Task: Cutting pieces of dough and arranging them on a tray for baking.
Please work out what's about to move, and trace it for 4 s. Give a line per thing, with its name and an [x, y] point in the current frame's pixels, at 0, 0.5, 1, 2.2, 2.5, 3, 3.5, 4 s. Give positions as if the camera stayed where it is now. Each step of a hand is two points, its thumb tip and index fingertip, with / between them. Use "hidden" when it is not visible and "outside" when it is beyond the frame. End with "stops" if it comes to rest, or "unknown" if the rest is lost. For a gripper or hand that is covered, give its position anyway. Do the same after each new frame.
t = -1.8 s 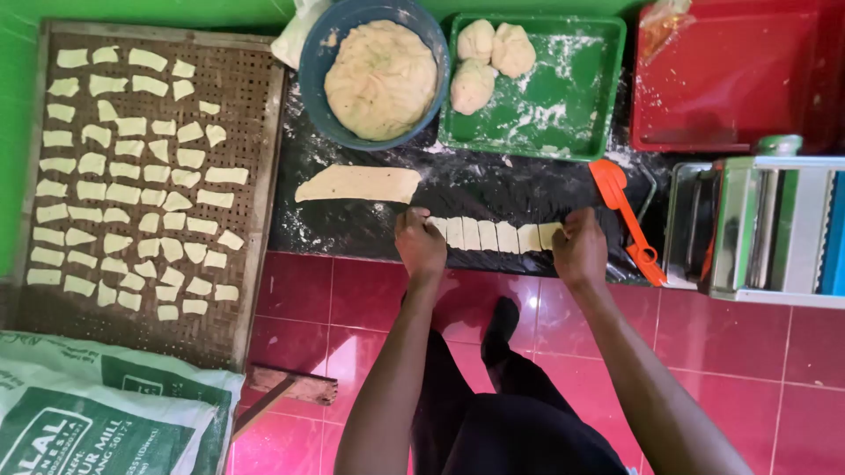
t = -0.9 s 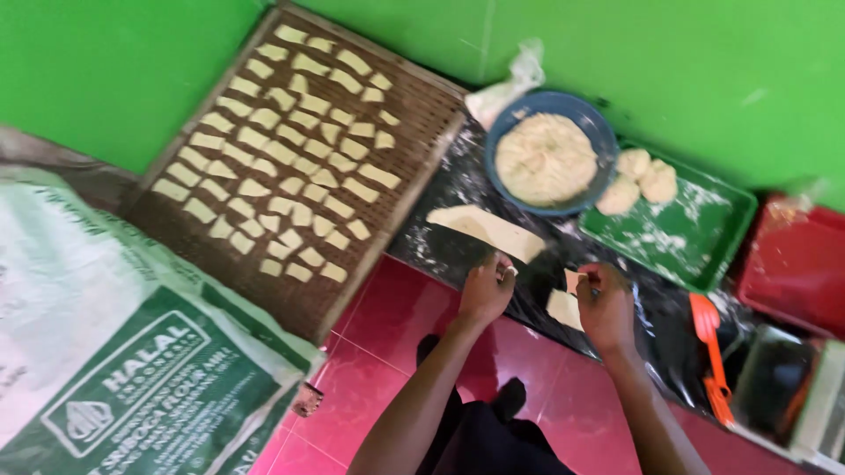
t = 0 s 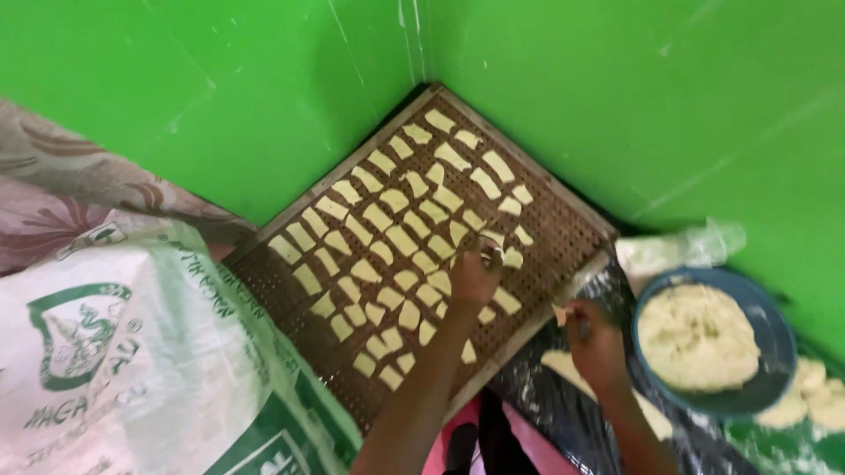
small cut dough piece: [490, 241] [477, 192] [481, 207] [478, 201] stops
small cut dough piece: [561, 314] [560, 293] [559, 250] [547, 218] [561, 211] stops
left hand: [498, 253]/[494, 249] [483, 197]/[481, 197] [479, 198]/[475, 197] [470, 197]/[471, 180] [477, 207]/[467, 200] [533, 344]/[534, 334] outside/[615, 470] outside
right hand: [571, 315]/[571, 304] [570, 292]/[568, 283] [567, 248]/[565, 240] [558, 219]/[549, 201] [575, 236]/[570, 209] [664, 435]/[661, 421] outside outside

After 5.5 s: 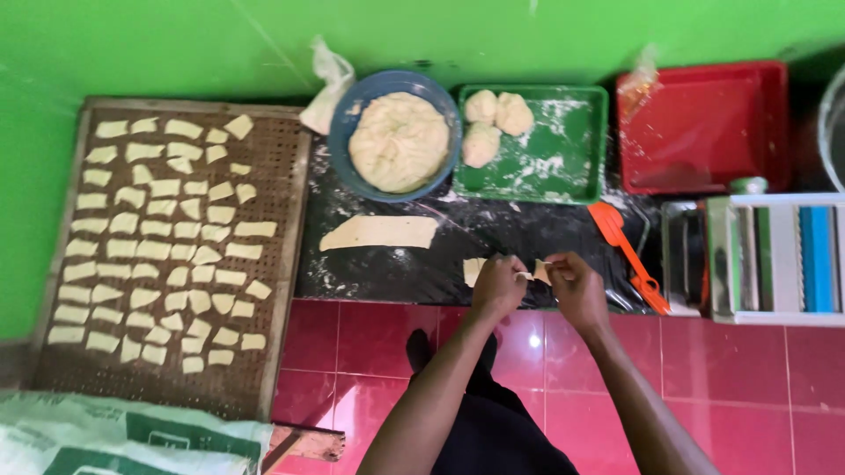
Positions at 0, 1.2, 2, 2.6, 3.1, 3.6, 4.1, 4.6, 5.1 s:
small cut dough piece: [523, 274] [273, 191] [261, 166] [266, 165] stops
small cut dough piece: [541, 270] [290, 161] [270, 149] [271, 145] [276, 141] stops
left hand: [520, 275]/[520, 273] [263, 189]/[262, 187] [247, 165]/[242, 159] [256, 167]/[237, 157] [239, 164]/[230, 161] [363, 198]/[360, 190] [493, 280]/[491, 252] [496, 285]/[496, 269] [497, 284]/[500, 267]
right hand: [551, 267]/[551, 262] [272, 156]/[268, 151] [253, 141]/[246, 136] [260, 142]/[251, 130] [286, 147]/[270, 137] [504, 228]/[500, 222] [531, 282]/[529, 263] [519, 282]/[519, 270] [514, 282]/[516, 273]

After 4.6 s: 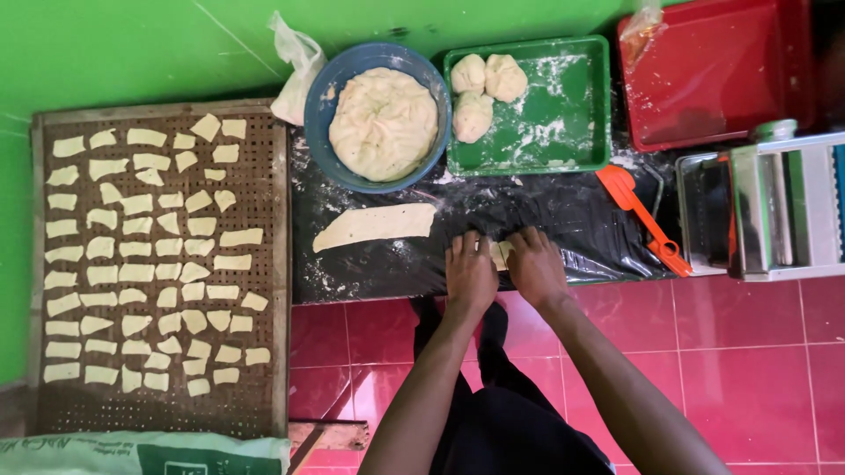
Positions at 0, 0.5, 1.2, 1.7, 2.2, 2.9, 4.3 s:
small cut dough piece: [494, 255] [494, 255] [488, 258] [409, 241] [272, 229] [255, 217] [256, 215]
small cut dough piece: [506, 251] [505, 252] [503, 256] [437, 213] [285, 201] [247, 182] [250, 183]
left hand: [487, 260]/[486, 243] [489, 259]/[489, 240] [480, 254]/[481, 251] [397, 244]/[396, 241] [254, 236]/[251, 231] [225, 217]/[224, 212] [230, 226]/[220, 217]
right hand: [512, 254]/[510, 241] [507, 254]/[507, 244] [509, 251]/[507, 243] [434, 217]/[431, 211] [275, 203]/[270, 197] [233, 187]/[227, 183] [245, 186]/[230, 179]

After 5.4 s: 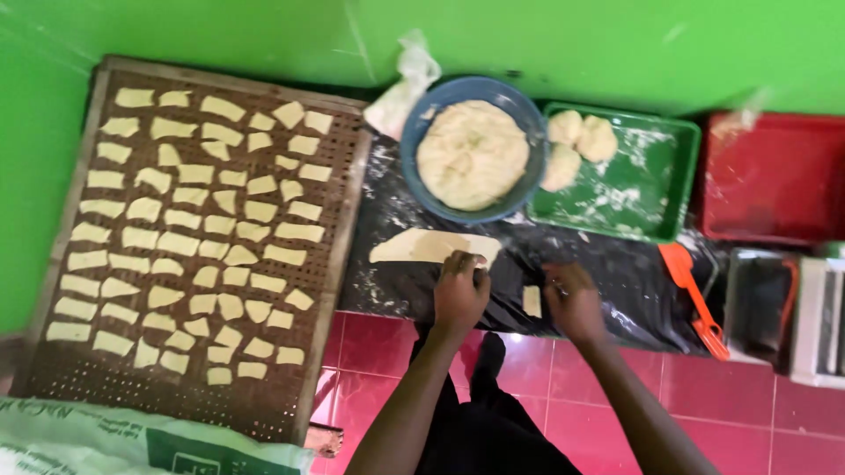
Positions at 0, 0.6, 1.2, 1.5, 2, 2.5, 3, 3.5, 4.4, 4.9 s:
small cut dough piece: [532, 301] [524, 302] [475, 293] [376, 280] [318, 258] [313, 258] [316, 265] stops
left hand: [482, 272]/[481, 262] [511, 318]/[505, 301] [477, 298]/[474, 293] [367, 284]/[366, 278] [318, 271]/[310, 251] [304, 268]/[298, 244] [300, 271]/[299, 246] [303, 282]/[301, 263] [430, 326]/[431, 317] [422, 251]/[443, 249]
right hand: [551, 285]/[548, 273] [534, 307]/[537, 299] [493, 299]/[493, 271] [495, 300]/[495, 271] [483, 305]/[488, 269] [481, 307]/[486, 271] [481, 260]/[491, 238] [478, 249]/[487, 245] [518, 257]/[519, 254] [499, 264]/[500, 257]

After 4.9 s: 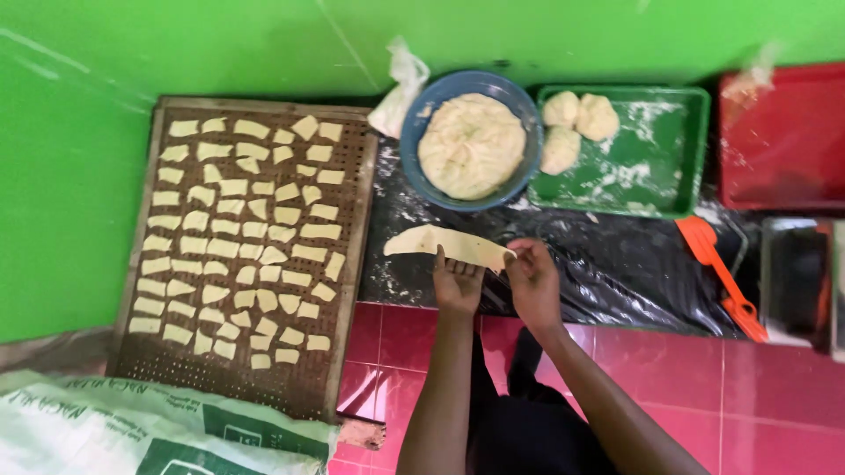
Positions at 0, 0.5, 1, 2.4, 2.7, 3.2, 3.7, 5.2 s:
long flat dough strip: [449, 244] [463, 251] [564, 269] [571, 264] stops
orange plastic spatula: [712, 259] [712, 259] [712, 259] [747, 253] [646, 273] [525, 274] [509, 269] [524, 264]
left hand: [440, 248]/[462, 246] [411, 244]/[410, 232] [516, 269]/[511, 255] [526, 303]/[500, 266] [512, 306]/[491, 267] [499, 308]/[490, 273] [496, 302]/[492, 269] [500, 293]/[495, 263]
right hand: [509, 257]/[510, 249] [527, 247]/[532, 238] [644, 262]/[650, 255] [747, 280]/[756, 275] [645, 298]/[648, 298] [523, 289]/[535, 287] [503, 285]/[521, 282] [523, 281]/[535, 281]

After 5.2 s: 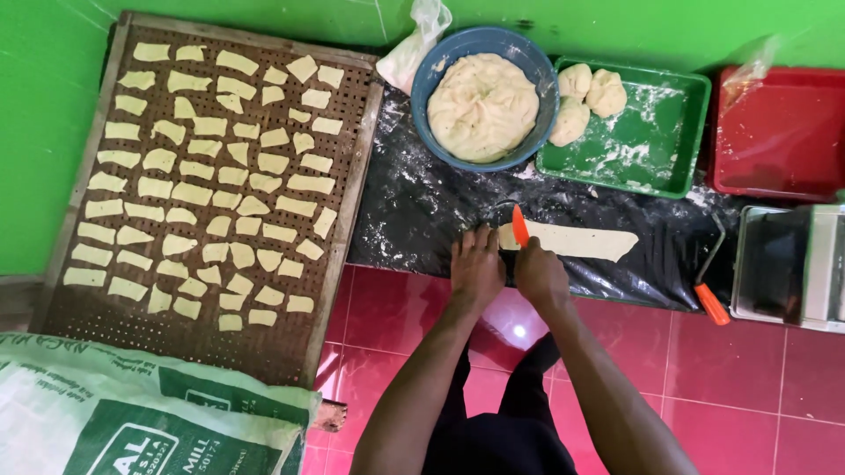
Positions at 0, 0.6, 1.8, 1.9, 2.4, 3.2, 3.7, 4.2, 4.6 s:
orange plastic spatula: [522, 235] [525, 238] [542, 236] [539, 235] [540, 240] [562, 262] [561, 238] [559, 247] [558, 272]
left hand: [497, 262]/[494, 231] [503, 268]/[506, 230] [521, 268]/[525, 228] [523, 269]/[523, 228] [521, 271]/[525, 226] [525, 259]/[524, 233] [537, 278]/[543, 234] stops
right hand: [522, 251]/[532, 253] [523, 258]/[535, 256] [542, 254]/[552, 253] [539, 251]/[550, 252] [536, 258]/[550, 255] [564, 275]/[567, 277] [563, 252]/[569, 253] [563, 268]/[567, 268] [561, 293]/[567, 291]

